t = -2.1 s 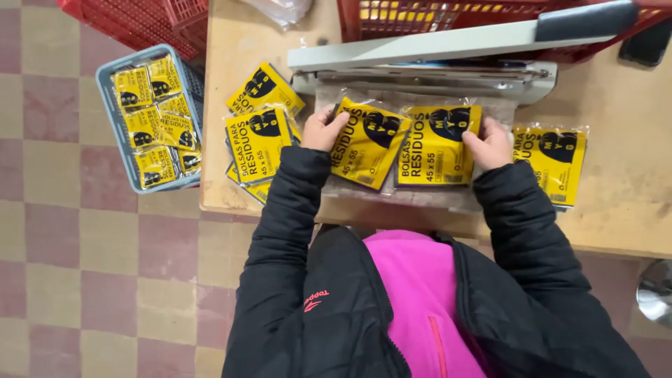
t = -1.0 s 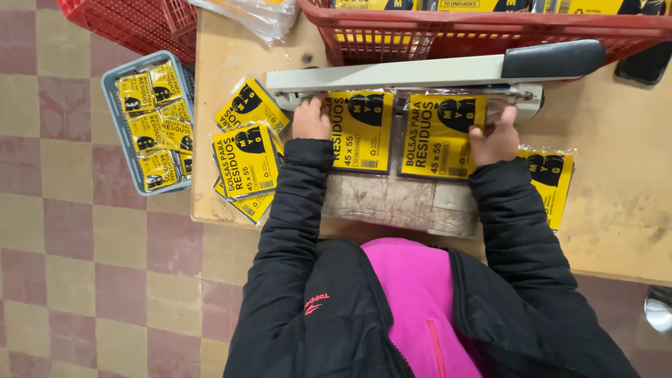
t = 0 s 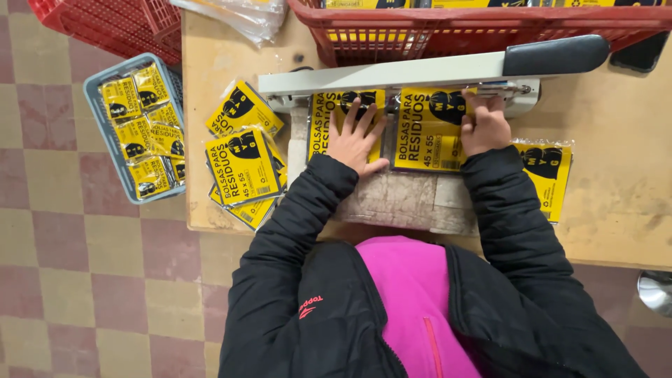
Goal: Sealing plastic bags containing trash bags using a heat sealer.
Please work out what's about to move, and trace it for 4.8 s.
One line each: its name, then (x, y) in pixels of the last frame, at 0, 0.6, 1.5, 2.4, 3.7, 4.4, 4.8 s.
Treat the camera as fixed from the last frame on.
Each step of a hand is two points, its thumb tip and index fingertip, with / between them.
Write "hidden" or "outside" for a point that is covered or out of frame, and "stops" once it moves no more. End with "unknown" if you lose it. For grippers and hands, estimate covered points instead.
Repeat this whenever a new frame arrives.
heat sealer lever arm: (435, 69) (435, 69) (408, 82) (398, 84) (407, 86) (396, 74) (396, 74)
yellow trash bag pack: (435, 128) (429, 132) (426, 132) (432, 129) (432, 129) (432, 129) (425, 101)
left hand: (387, 162)/(383, 117) (387, 142)/(366, 96) (410, 176)/(424, 141) (243, 169)/(211, 142) (337, 141)/(331, 158) (337, 123)/(313, 112) (335, 133)/(327, 120)
right hand: (468, 118)/(464, 90) (458, 123)/(462, 87) (432, 78)/(449, 64) (441, 85)/(450, 69) (440, 84)/(452, 68) (461, 102)/(465, 108) (446, 93)/(465, 80)

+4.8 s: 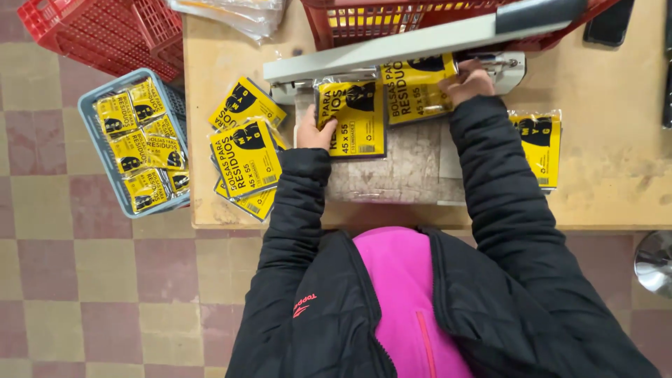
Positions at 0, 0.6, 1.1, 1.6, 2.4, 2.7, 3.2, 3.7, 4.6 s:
yellow trash bag pack: (352, 118) (387, 143) (523, 158) hidden hidden hidden hidden hidden hidden
yellow trash bag pack: (420, 88) (395, 141) (528, 155) hidden hidden hidden hidden hidden hidden
yellow trash bag pack: (247, 158) (247, 158) (247, 158) (254, 164) (241, 194) (249, 183) (341, 143) (350, 119) (343, 112)
yellow trash bag pack: hidden hidden hidden hidden (278, 164) (289, 154) (414, 129) (436, 110) (429, 111)
left hand: (334, 121)/(326, 109) (384, 144)/(371, 127) (357, 154)/(351, 144) (252, 169)/(224, 174) (242, 203)/(235, 192) (247, 191)/(242, 179) (317, 120)/(314, 112) (315, 97)/(305, 100) (305, 90)/(297, 101)
right hand: (440, 79)/(458, 66) (427, 154)/(433, 142) (550, 159)/(560, 136) (322, 183)/(314, 167) (285, 186)/(295, 183) (303, 153)/(297, 154) (436, 108)/(434, 101) (459, 85)/(470, 64) (449, 88)/(470, 53)

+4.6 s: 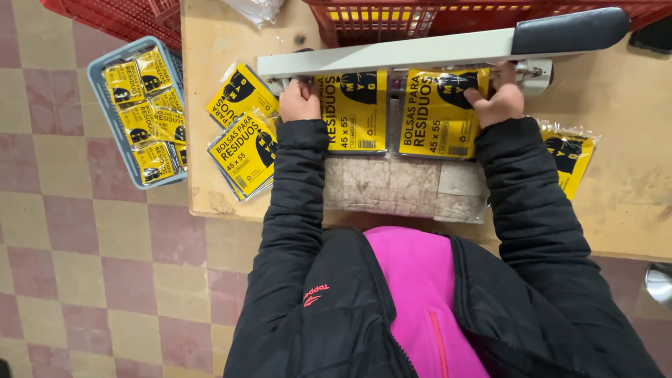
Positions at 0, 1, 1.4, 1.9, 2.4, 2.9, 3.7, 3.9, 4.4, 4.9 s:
heat sealer lever arm: (441, 48) (441, 48) (441, 48) (409, 49) (398, 63) (392, 54) (389, 61) (388, 58) (396, 61) (395, 59)
yellow trash bag pack: (352, 111) (351, 115) (346, 118) (335, 114) (341, 115) (349, 108) (349, 108) (349, 108) (344, 111) (342, 109)
yellow trash bag pack: (443, 113) (437, 115) (433, 117) (424, 114) (434, 117) (436, 107) stops
left hand: (313, 85)/(305, 97) (319, 99)/(315, 90) (379, 135)/(365, 86) (413, 161)/(418, 116) (412, 159)/(424, 134) (407, 149)/(394, 142) (323, 124)/(318, 140) (323, 121)/(306, 130) (338, 116)/(296, 96) (334, 115)/(302, 93)
right hand: (467, 91)/(493, 54) (474, 97)/(498, 65) (399, 133)/(404, 89) (425, 34)/(444, 26) (436, 61)/(450, 48) (438, 53)/(450, 38) (430, 58)/(443, 43) (430, 58)/(441, 46) (432, 59)/(445, 43) (449, 87)/(455, 85)

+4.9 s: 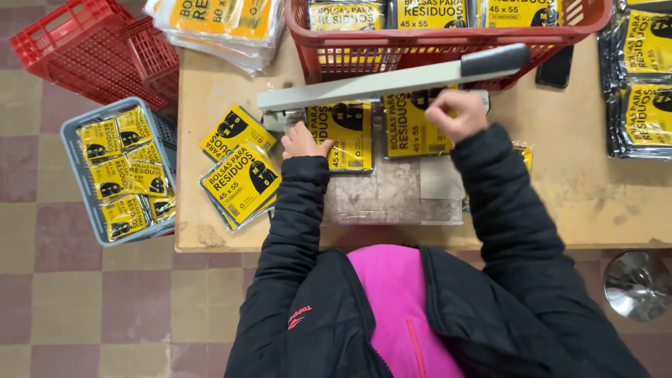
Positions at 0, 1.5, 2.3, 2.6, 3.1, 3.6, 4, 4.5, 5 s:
yellow trash bag pack: (339, 136) (493, 190) hidden hidden hidden hidden hidden hidden hidden
yellow trash bag pack: (418, 123) (496, 189) hidden hidden hidden hidden hidden hidden hidden
stack of yellow trash bag packs: (522, 161) (522, 161) (484, 191) (501, 202) (588, 207) (601, 209) (652, 239) (657, 254) (642, 248)
left hand: (330, 143)/(302, 125) (401, 211)/(413, 189) (471, 228)/(458, 224) (485, 212)/(475, 204) (562, 237)/(543, 175) (609, 201)/(598, 169) (660, 233)/outside outside (663, 256)/outside
right hand: (428, 113)/(434, 111) (513, 191)/(518, 169) (487, 179)/(483, 163) (518, 212)/(500, 196) (581, 228)/(607, 193) (598, 212)/(588, 185) (616, 216)/(607, 187) (621, 256)/(608, 226) (622, 278)/(604, 248)

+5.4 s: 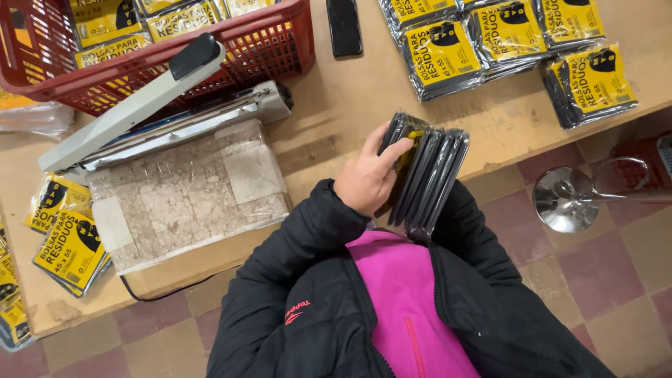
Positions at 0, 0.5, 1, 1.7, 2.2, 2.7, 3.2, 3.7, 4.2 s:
stack of yellow trash bag packs: (423, 174) (460, 187) (548, 182) (597, 121) outside outside outside outside hidden
left hand: (388, 171)/(409, 135) (442, 183)/(464, 146) (535, 181)/(510, 149) (565, 147)/(555, 139) outside (627, 6)/(613, 15) (628, 3)/(624, 14) outside/(662, 79) (494, 202)/(479, 205)
right hand: (451, 223)/(432, 199) (455, 196)/(436, 176) (549, 183)/(525, 167) (597, 116)/(575, 95) outside outside outside (631, 54)/(602, 74) (472, 217)/(465, 234)

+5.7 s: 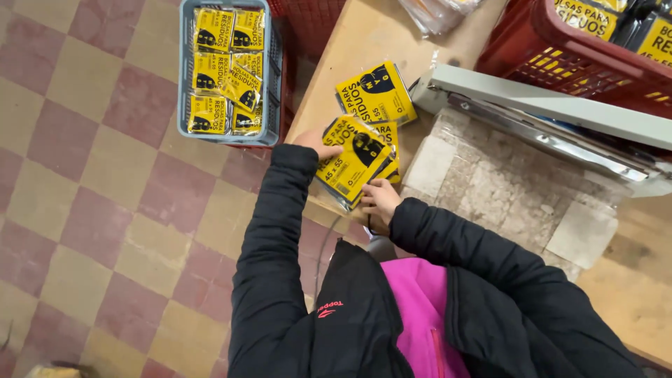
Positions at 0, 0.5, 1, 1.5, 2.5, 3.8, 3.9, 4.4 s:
yellow trash bag pack: (352, 158) (346, 173) (353, 147) (336, 160) (541, 255) (499, 183) (496, 181) (505, 175)
yellow trash bag pack: (384, 147) (376, 151) (380, 141) (370, 142) (549, 245) (526, 225) (526, 225) (521, 213)
left hand: (338, 152)/(332, 136) (332, 163)/(328, 148) (335, 140)/(327, 131) (321, 159)/(308, 147) (488, 188)/(487, 181) (452, 127)/(440, 125) (446, 134)/(433, 132) (449, 143)/(436, 122)
right hand: (363, 186)/(364, 183) (365, 187)/(367, 183) (385, 144)/(389, 131) (371, 140)/(382, 137) (598, 222)/(595, 220) (521, 158)/(523, 156) (545, 165)/(556, 160) (558, 197)/(579, 193)

